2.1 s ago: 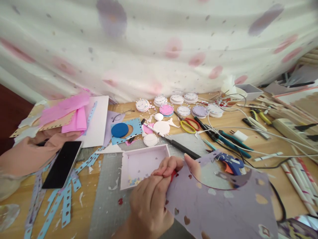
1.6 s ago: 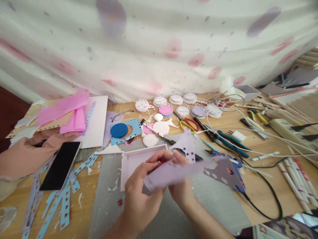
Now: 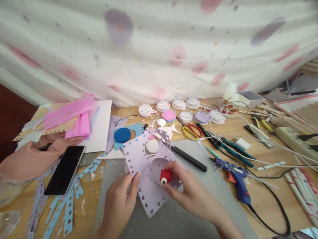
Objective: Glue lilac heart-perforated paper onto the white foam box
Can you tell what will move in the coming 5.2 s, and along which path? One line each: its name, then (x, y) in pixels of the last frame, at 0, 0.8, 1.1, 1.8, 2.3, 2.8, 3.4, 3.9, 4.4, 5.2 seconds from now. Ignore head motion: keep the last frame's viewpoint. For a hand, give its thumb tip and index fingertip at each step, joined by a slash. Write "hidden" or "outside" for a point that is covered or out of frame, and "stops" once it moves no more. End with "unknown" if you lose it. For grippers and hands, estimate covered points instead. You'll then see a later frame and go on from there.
lilac heart-perforated paper sheet: (148, 171) (152, 184) (155, 185) (150, 185) (151, 176) (150, 172) (151, 166) (155, 165) (164, 170) (157, 166)
small red craft punch: (166, 177) (168, 200) (170, 202) (163, 203) (159, 197) (159, 193) (153, 198) (154, 196) stops
shallow white foam box: hidden (150, 186) (147, 199) hidden hidden hidden (148, 196) stops
left hand: (138, 177)/(134, 188) (140, 188)/(138, 200) (141, 192)/(140, 202) (141, 191)/(141, 188) (144, 199)/(143, 185) (145, 198)/(143, 184) (145, 196)/(146, 190) (145, 196)/(142, 200) (149, 196)/(148, 200) (162, 209)/(161, 198)
right hand: (166, 186)/(165, 178) (170, 211)/(165, 199) (172, 214)/(167, 202) (164, 217)/(160, 199) (155, 211)/(158, 192) (159, 201)/(157, 191) (150, 216)/(152, 201) (149, 217)/(153, 202) (152, 211)/(157, 201) (156, 208)/(156, 204)

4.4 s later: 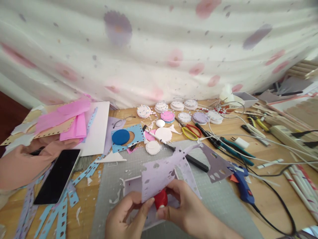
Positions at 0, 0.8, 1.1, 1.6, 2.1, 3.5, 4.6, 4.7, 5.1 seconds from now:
lilac heart-perforated paper sheet: (166, 171) (159, 167) (157, 167) (149, 174) (150, 176) (152, 171) (160, 162) (160, 162) (160, 165)
small red craft punch: (161, 199) (158, 199) (159, 194) (166, 180) (168, 184) (165, 196) (162, 200) stops
left hand: (152, 199)/(150, 204) (166, 213)/(164, 201) (166, 207)/(166, 201) (147, 189)/(138, 213) (143, 187)/(133, 208) (146, 197)/(146, 181) (149, 200)/(150, 199) (150, 201)/(152, 201) (161, 217)/(158, 193)
right hand: (155, 216)/(160, 205) (160, 212)/(159, 208) (159, 207)/(160, 204) (162, 192)/(160, 184) (167, 185)/(166, 191) (161, 210)/(161, 201) (155, 218)/(162, 211) (154, 218)/(164, 211) (157, 214)/(163, 211)

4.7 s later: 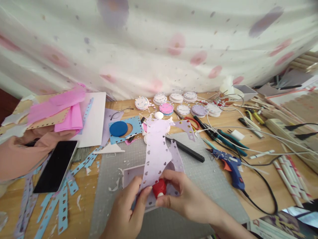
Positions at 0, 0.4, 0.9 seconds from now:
left hand: (148, 188)/(149, 188) (158, 202)/(156, 181) (162, 197)/(160, 189)
right hand: (152, 203)/(161, 197) (154, 199)/(160, 197) (158, 193)/(158, 193)

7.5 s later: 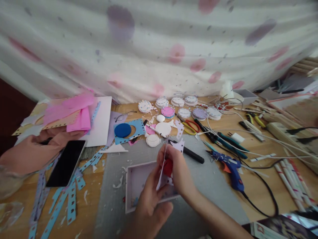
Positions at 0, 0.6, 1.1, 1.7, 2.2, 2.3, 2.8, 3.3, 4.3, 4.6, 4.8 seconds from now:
lilac heart-perforated paper sheet: (165, 161) (153, 183) (162, 219) (162, 198) (160, 187) (158, 186) (156, 183) (169, 182) (160, 162) (162, 164) (159, 162)
small red craft punch: (168, 167) (210, 207) (241, 233) (244, 202) (162, 196) (161, 195) (157, 195) (170, 206) (156, 189) (155, 187) (154, 184)
left hand: (161, 190)/(164, 171) (145, 193)/(143, 181) (135, 232)/(133, 204) (151, 209)/(149, 194) (152, 209)/(150, 207) (155, 212)/(155, 208) (151, 211)/(151, 209) (160, 204)/(165, 207) (161, 200)/(159, 177) (157, 195)/(156, 192) (155, 192)/(155, 193)
right hand: (166, 146)/(162, 162) (200, 164)/(202, 198) (248, 226)/(238, 216) (249, 211)/(233, 189) (161, 209)/(159, 190) (160, 202)/(158, 189) (159, 198)/(157, 188) (168, 225)/(167, 200) (159, 195)/(156, 196) (159, 194)/(155, 194) (159, 191)/(155, 192)

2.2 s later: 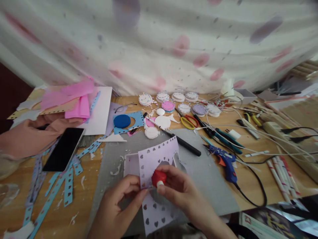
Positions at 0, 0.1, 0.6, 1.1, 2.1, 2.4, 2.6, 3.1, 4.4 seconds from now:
lilac heart-perforated paper sheet: (157, 173) (155, 172) (153, 169) (166, 168) (158, 149) (159, 152) (157, 151) (152, 151) (155, 159)
small red craft punch: (159, 179) (157, 179) (154, 179) (166, 187) (153, 174) (152, 172) (151, 170) (152, 180) (162, 170)
left hand: (148, 192)/(146, 190) (151, 195)/(151, 192) (147, 194)/(147, 193) (157, 188)/(160, 191) (157, 183)/(156, 164) (153, 180)/(153, 177) (152, 177)/(152, 179) (156, 195)/(156, 181) (144, 172)/(147, 174)
right hand: (157, 189)/(156, 174) (156, 184)/(155, 174) (155, 182)/(154, 173) (163, 203)/(163, 183) (155, 180)/(152, 180) (155, 179)/(151, 179) (155, 177)/(152, 177) (154, 188)/(153, 190) (161, 181)/(157, 167)

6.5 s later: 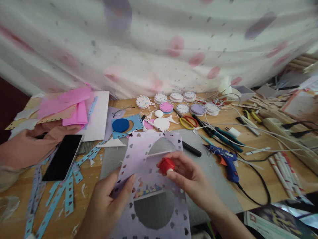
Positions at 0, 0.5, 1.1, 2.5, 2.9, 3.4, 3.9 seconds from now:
lilac heart-perforated paper sheet: (149, 179) (138, 170) (138, 170) (136, 173) (135, 174) (137, 179) (139, 183)
small red craft punch: (167, 167) (157, 185) (157, 186) (157, 183) (154, 183) (159, 175) (161, 174)
left hand: (137, 178)/(136, 175) (137, 181)/(135, 180) (138, 184)/(135, 182) (152, 194)/(144, 174) (149, 185)/(139, 173) (140, 197)/(141, 186) (143, 204)/(149, 191)
right hand: (168, 175)/(166, 162) (160, 191)/(158, 181) (162, 197)/(166, 171) (155, 201)/(160, 175) (154, 197)/(156, 174) (163, 182)/(164, 166) (167, 182)/(165, 165)

